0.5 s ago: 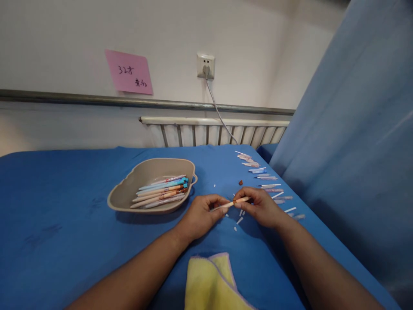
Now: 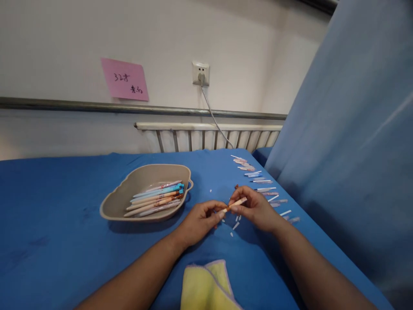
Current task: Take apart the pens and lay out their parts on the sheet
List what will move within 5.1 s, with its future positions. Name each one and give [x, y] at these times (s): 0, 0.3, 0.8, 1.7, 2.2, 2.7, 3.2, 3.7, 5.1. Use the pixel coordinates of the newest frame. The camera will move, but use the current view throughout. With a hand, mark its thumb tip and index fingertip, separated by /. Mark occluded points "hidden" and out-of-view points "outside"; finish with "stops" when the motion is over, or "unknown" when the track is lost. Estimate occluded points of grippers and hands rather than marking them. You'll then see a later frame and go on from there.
peach pen barrel: [238, 202] [238, 198] [253, 183] [239, 204] [234, 207] [231, 213] [215, 236] [212, 240] [215, 227]
pen front section with white refill: [222, 212] [221, 211] [225, 204] [220, 213] [221, 214] [219, 221] hidden hidden hidden
left hand: [227, 215]/[231, 212] [227, 211]/[228, 207] [226, 209]/[228, 204] [224, 216]/[229, 206] [226, 216]/[227, 214] [229, 221]/[226, 212] [213, 240]/[211, 228] [212, 242]/[211, 231] [213, 244]/[215, 241]
right hand: [233, 209]/[234, 201] [230, 205]/[233, 201] [247, 184]/[247, 187] [236, 206]/[235, 209] [231, 212]/[231, 212] [227, 216]/[229, 218] [214, 236]/[219, 242] [213, 240]/[215, 247] [211, 238]/[210, 235]

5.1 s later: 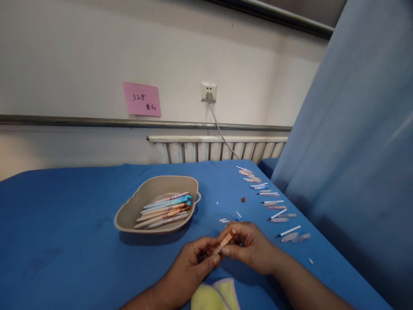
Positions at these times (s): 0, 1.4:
peach pen barrel: [225, 241] [216, 241]
left hand: [223, 258]/[225, 255] [219, 248]/[215, 248]
right hand: [222, 253]/[221, 249] [245, 215]/[244, 215]

